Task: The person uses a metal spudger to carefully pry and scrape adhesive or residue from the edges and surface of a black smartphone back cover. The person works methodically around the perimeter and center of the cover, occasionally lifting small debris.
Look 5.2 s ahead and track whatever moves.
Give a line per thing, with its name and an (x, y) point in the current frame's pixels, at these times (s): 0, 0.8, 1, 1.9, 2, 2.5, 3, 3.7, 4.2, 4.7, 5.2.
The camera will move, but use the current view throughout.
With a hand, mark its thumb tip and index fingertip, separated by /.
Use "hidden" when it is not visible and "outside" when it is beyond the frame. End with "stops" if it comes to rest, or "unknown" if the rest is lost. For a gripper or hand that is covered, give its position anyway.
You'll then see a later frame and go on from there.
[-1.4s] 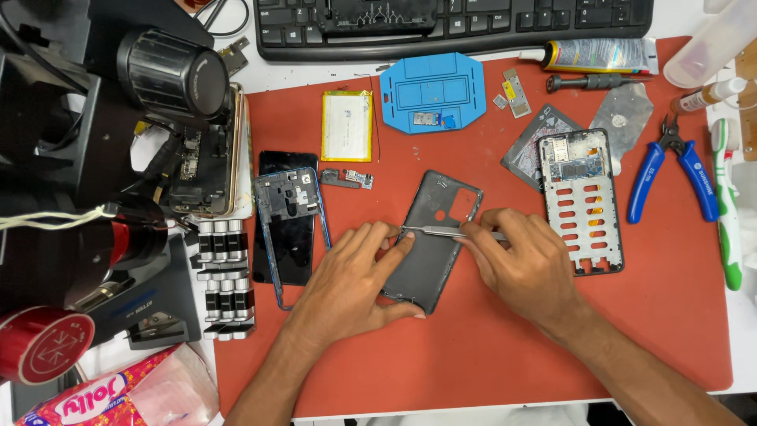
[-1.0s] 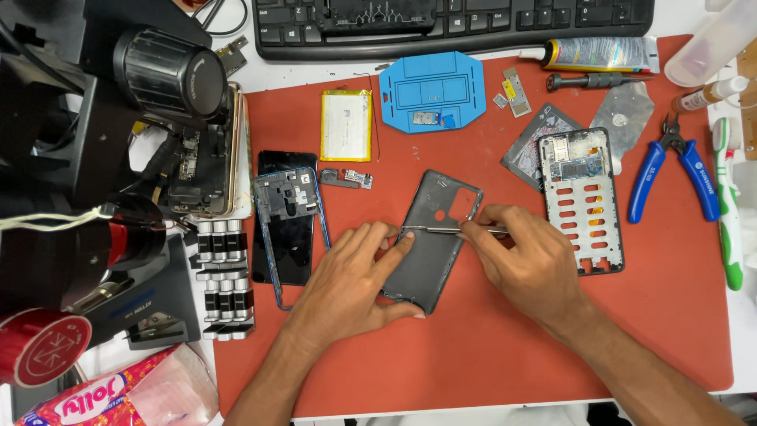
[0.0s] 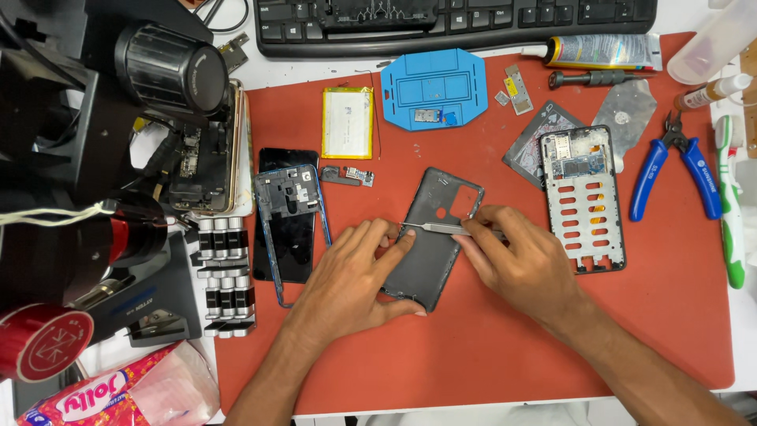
metal tweezers (prying tool): (468, 231) (469, 234) (470, 233) (472, 222) (471, 221) (467, 220) (471, 222) (468, 225) (472, 238) (471, 255) (469, 258)
left hand: (415, 313)/(413, 238) (415, 314)/(415, 238) (415, 313)/(415, 237) (410, 301)/(403, 217) (422, 307)/(407, 205) (399, 313)/(398, 210) (393, 315)/(399, 228) (409, 319)/(408, 210) (402, 254)/(414, 247) (409, 266)/(403, 279) (406, 268)/(392, 285)
right hand: (461, 228)/(469, 228) (468, 231)/(476, 232) (464, 230)/(472, 229) (471, 221)/(475, 220) (466, 226)/(473, 218) (471, 220)/(474, 218) (466, 225)/(468, 217) (469, 229)/(470, 220) (459, 241)/(461, 233) (449, 260)/(442, 251) (452, 262)/(440, 249)

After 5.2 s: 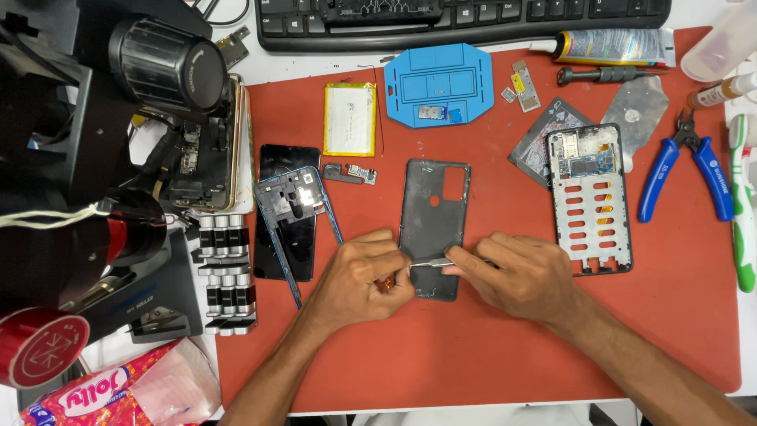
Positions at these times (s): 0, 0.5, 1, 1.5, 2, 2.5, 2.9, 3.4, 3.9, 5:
black smartphone back cover: (433, 230) (433, 230) (433, 230) (433, 230) (433, 230) (445, 226) (451, 224) (449, 228) stops
metal tweezers (prying tool): (473, 259) (480, 257) (486, 238) (479, 254) (481, 257) (484, 218) (500, 206) (510, 209) stops
left hand: (408, 268)/(395, 285) (393, 267)/(387, 282) (413, 259)/(416, 264) (384, 176)/(386, 175) (393, 158)/(415, 139) (413, 233)/(402, 212) (449, 274)/(421, 208) (423, 284)/(428, 210) (414, 283)/(419, 212) (414, 281)/(421, 213)
right hand: (456, 262)/(444, 249) (468, 263)/(461, 248) (461, 239)/(464, 225) (451, 265)/(464, 244) (452, 269)/(465, 247) (471, 224)/(462, 215) (489, 205)/(485, 208) (484, 207)/(484, 209) (489, 202)/(483, 210) (496, 198)/(479, 212)

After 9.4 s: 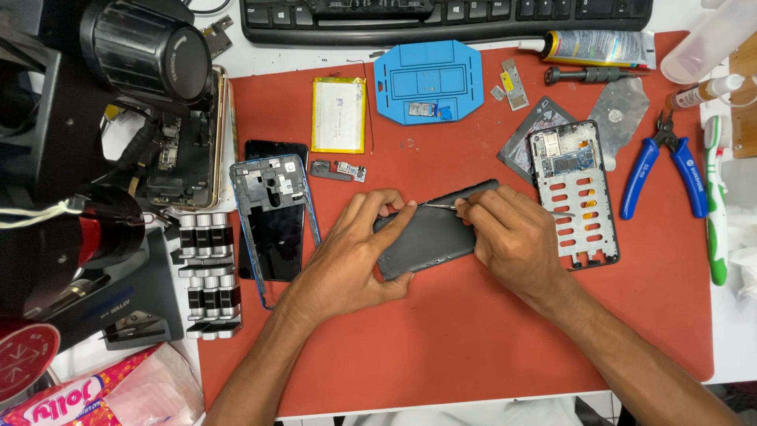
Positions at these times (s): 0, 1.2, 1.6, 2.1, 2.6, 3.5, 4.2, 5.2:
metal tweezers (prying tool): (496, 211) (493, 215) (493, 215) (482, 223) (476, 222) (489, 214) (493, 214) (482, 218)
left hand: (407, 280)/(415, 211) (405, 280)/(413, 212) (407, 280)/(415, 212) (408, 280)/(413, 214) (409, 233)/(417, 215) (388, 207)/(387, 211) (374, 155)/(394, 136) (413, 292)/(401, 215)
right hand: (474, 201)/(462, 215) (463, 204)/(462, 210) (471, 202)/(462, 216) (458, 212)/(450, 225) (445, 220)/(443, 217) (461, 206)/(456, 201) (460, 204)/(457, 198) (465, 210)/(443, 216)

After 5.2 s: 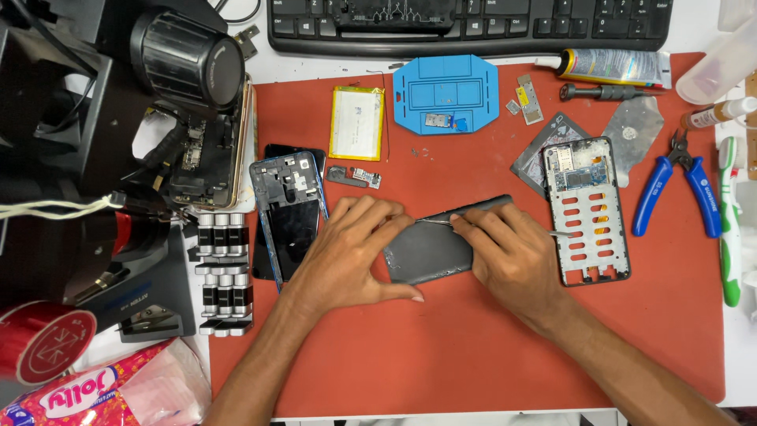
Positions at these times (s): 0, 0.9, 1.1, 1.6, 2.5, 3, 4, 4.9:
right hand: (476, 220)/(455, 225) (463, 222)/(444, 228) (475, 224)/(455, 228) (466, 216)/(450, 227) (454, 215)/(450, 221) (456, 219)/(445, 226) (460, 220)/(449, 229) (448, 219)/(442, 222)

